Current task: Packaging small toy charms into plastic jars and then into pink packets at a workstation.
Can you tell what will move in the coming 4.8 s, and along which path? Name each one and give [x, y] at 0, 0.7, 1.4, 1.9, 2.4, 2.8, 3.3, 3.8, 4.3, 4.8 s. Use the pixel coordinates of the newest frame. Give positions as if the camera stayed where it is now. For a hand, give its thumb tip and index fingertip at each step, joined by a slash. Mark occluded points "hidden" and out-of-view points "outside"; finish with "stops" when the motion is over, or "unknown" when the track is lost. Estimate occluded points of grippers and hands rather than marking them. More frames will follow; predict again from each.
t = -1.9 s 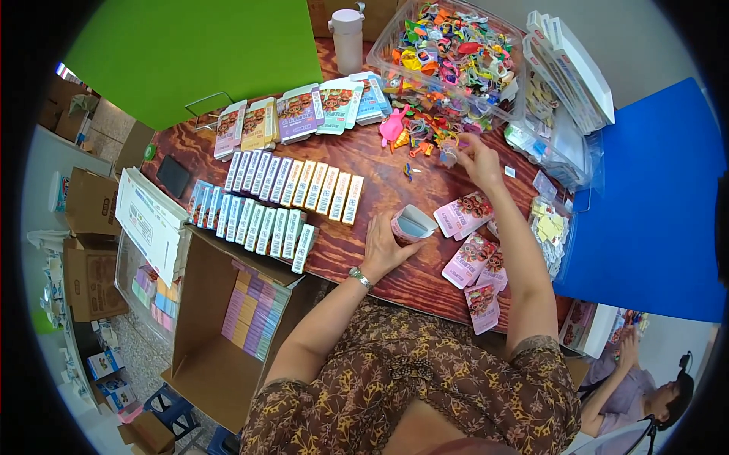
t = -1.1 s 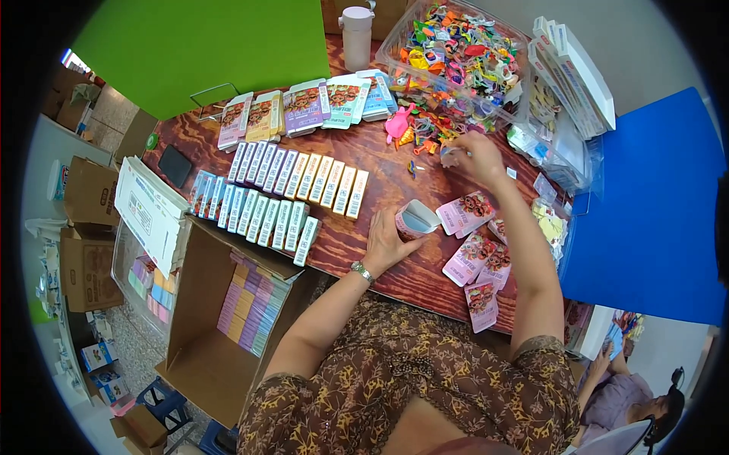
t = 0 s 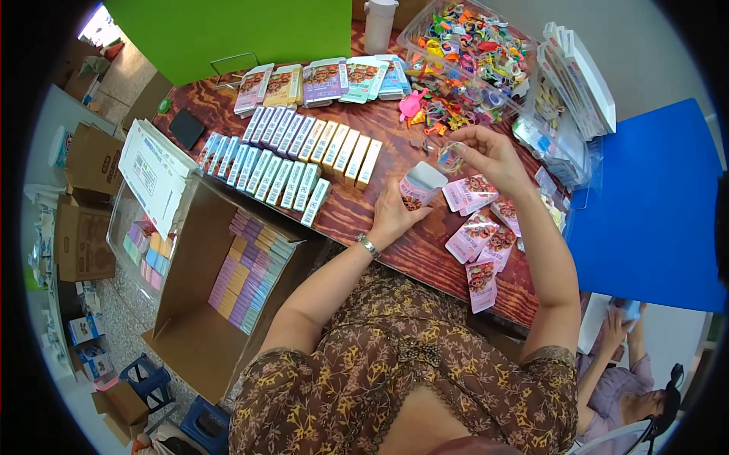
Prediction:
pink printed carton: [420, 187] [428, 195] [420, 199] [420, 199] [418, 198] [417, 197] [417, 196] [419, 198] [419, 198] [430, 198]
pale bracelet with charm: [451, 157] [439, 182] hidden hidden hidden hidden hidden hidden hidden hidden
small clear charm packet: hidden hidden hidden hidden hidden hidden hidden hidden [561, 233] [561, 218]
left hand: [429, 210]/[403, 178] [439, 218]/[420, 175] [423, 219]/[417, 178] [423, 218]/[416, 178] [423, 219]/[415, 177] [422, 218]/[414, 177] [421, 218]/[414, 177] [422, 220]/[416, 178] [424, 218]/[415, 178] [435, 220]/[425, 182]
right hand: [455, 147]/[450, 139] [454, 190]/[450, 175] [535, 234]/[542, 224] [523, 245]/[529, 236] [530, 235]/[534, 235] [542, 240]/[547, 235] [548, 241]/[556, 234] [553, 236]/[555, 240] [561, 231]/[560, 236] [566, 222]/[569, 223]

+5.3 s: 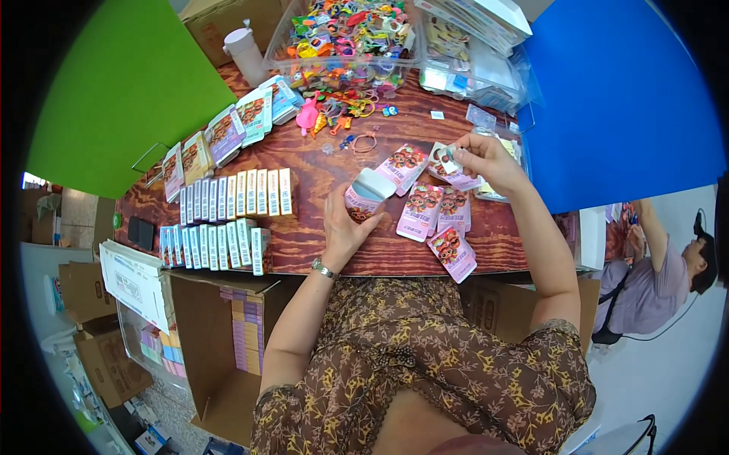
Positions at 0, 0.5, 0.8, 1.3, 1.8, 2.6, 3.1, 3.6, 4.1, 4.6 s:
pink printed carton: [367, 196] [363, 201] [361, 202] [366, 201] [382, 190] [363, 193] [343, 209] [351, 212] [345, 212] [343, 214]
small clear charm packet: [448, 157] [507, 150] [496, 150] [475, 150] [448, 151] [361, 185] [344, 208] hidden hidden hidden
left hand: [380, 214]/[350, 185] [375, 219]/[346, 188] [373, 219]/[346, 189] [376, 220]/[348, 189] [387, 211]/[362, 180] [383, 210]/[338, 178] [366, 218]/[323, 195] [356, 228]/[344, 211] [351, 223]/[336, 214] [349, 220]/[332, 211]
right hand: [453, 154]/[453, 156] [507, 154]/[511, 146] [508, 177]/[510, 163] [492, 179]/[497, 172] [457, 149]/[456, 150] [384, 196]/[380, 184] [365, 221]/[356, 208] [372, 212]/[364, 205] [365, 212]/[356, 205] [360, 217]/[350, 210]

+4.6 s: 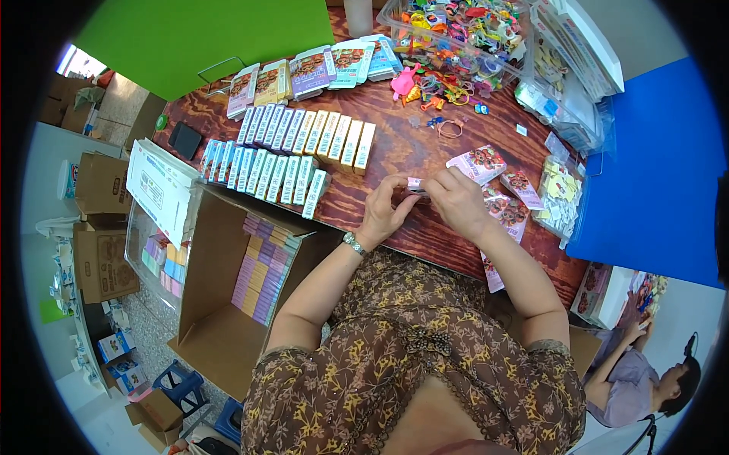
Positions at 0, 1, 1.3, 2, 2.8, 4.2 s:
pink printed carton: [416, 188] [418, 194] [355, 197] [327, 198] stops
pink printed carton: [522, 189] [522, 189] [522, 189] [508, 177] [431, 199] [437, 188]
lilac card in clear sleeve: [557, 147] [557, 147] [557, 147] [557, 147] hidden [503, 165]
left hand: [416, 196]/[404, 181] [412, 198]/[411, 188] [348, 202]/[355, 191] [404, 215]/[398, 166] [431, 217]/[426, 175] [435, 207]/[426, 169]
right hand: [431, 196]/[424, 186] [435, 202]/[432, 187] [454, 201]/[451, 186] [520, 193]/[518, 176] [523, 141]/[531, 144] [505, 171]/[509, 155]

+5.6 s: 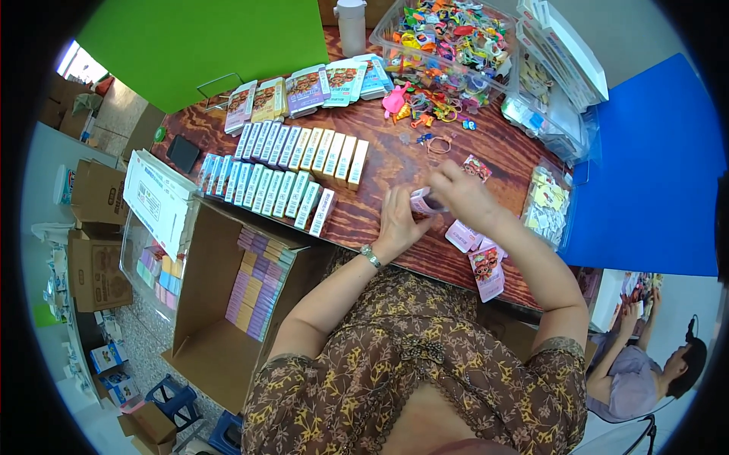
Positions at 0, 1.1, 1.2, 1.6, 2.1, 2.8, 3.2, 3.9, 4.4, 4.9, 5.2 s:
pink printed carton: [424, 201] [410, 202] [412, 201] [410, 195] [413, 194] [415, 197] [422, 203] [410, 198] [411, 199] [411, 198] [422, 198]
peach bracelet with blue charm: [437, 144] [437, 144] [422, 148] [421, 154] [415, 166] hidden hidden hidden hidden hidden hidden
left hand: [432, 217]/[419, 190] [419, 218]/[397, 185] [419, 218]/[397, 184] [420, 212]/[397, 180] [422, 212]/[398, 177] [421, 212]/[403, 176] [430, 221]/[419, 177] [417, 213]/[404, 179] [417, 215]/[405, 179] [419, 218]/[405, 179] [427, 218]/[413, 179]
right hand: [436, 200]/[429, 187] [439, 144]/[429, 135] [428, 143]/[419, 132] [427, 146]/[422, 137] [421, 175]/[425, 163] [422, 192]/[425, 176] [439, 214]/[430, 190] [537, 221]/[546, 214] [533, 218]/[538, 217] [540, 212]/[543, 221] [541, 199]/[539, 202]

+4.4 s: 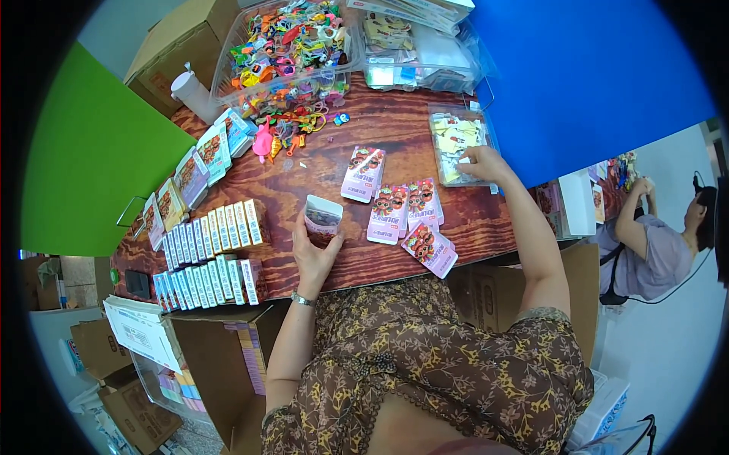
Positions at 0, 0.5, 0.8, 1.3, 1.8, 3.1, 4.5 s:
pink printed carton: [322, 222] [322, 221] [329, 217] [334, 220] [338, 221] [381, 192] [319, 235]
small white charm packet: hidden [466, 147] [452, 137] [472, 131] hidden hidden hidden
small yellow card: hidden hidden hidden [460, 142] [467, 137] [436, 141] [325, 237]
left hand: [336, 233]/[306, 208] [339, 235]/[307, 208] [345, 231]/[312, 204] [350, 233]/[317, 208] [355, 233]/[320, 208] [391, 215]/[363, 177] [346, 243]/[312, 231]
right hand: [457, 167]/[463, 162] [461, 157]/[471, 163] [448, 148]/[449, 151] [464, 138]/[465, 140] [478, 137]/[477, 137] [451, 134]/[450, 131] [334, 226]/[321, 215]

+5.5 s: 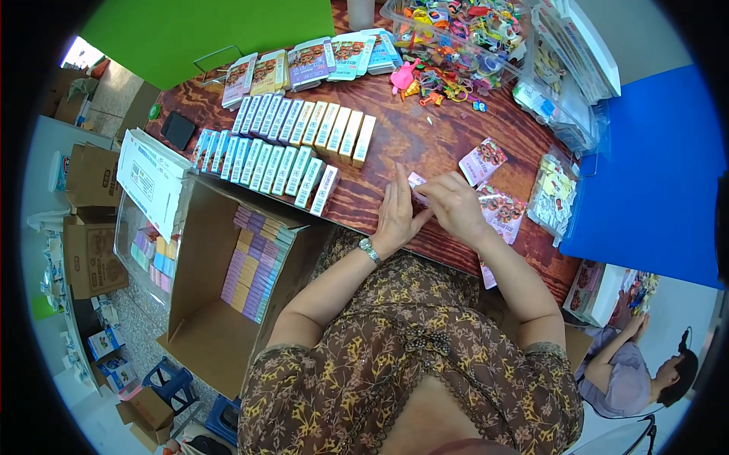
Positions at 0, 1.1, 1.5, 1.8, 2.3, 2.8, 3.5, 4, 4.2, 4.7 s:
pink printed carton: [418, 188] [414, 194] hidden hidden hidden [347, 206] stops
pink printed carton: [482, 160] [482, 160] [482, 160] [474, 162] [487, 139] [459, 168] [426, 188] [429, 193] [431, 197] [431, 201]
left hand: [429, 208]/[397, 162] [412, 201]/[414, 186] [365, 188]/[368, 169] [364, 191]/[368, 166] [374, 193]/[375, 164] [445, 197]/[440, 145] [434, 209]/[418, 167] [434, 215]/[419, 171] [433, 218]/[420, 174] [433, 224]/[420, 178]
right hand: [432, 194]/[423, 187] [424, 204]/[421, 192] [457, 179]/[460, 154] [455, 181]/[461, 151] [475, 157]/[472, 129] [470, 164]/[458, 139] [544, 93]/[544, 80] [534, 82]/[546, 91] [534, 89]/[549, 100] [538, 84]/[544, 91]

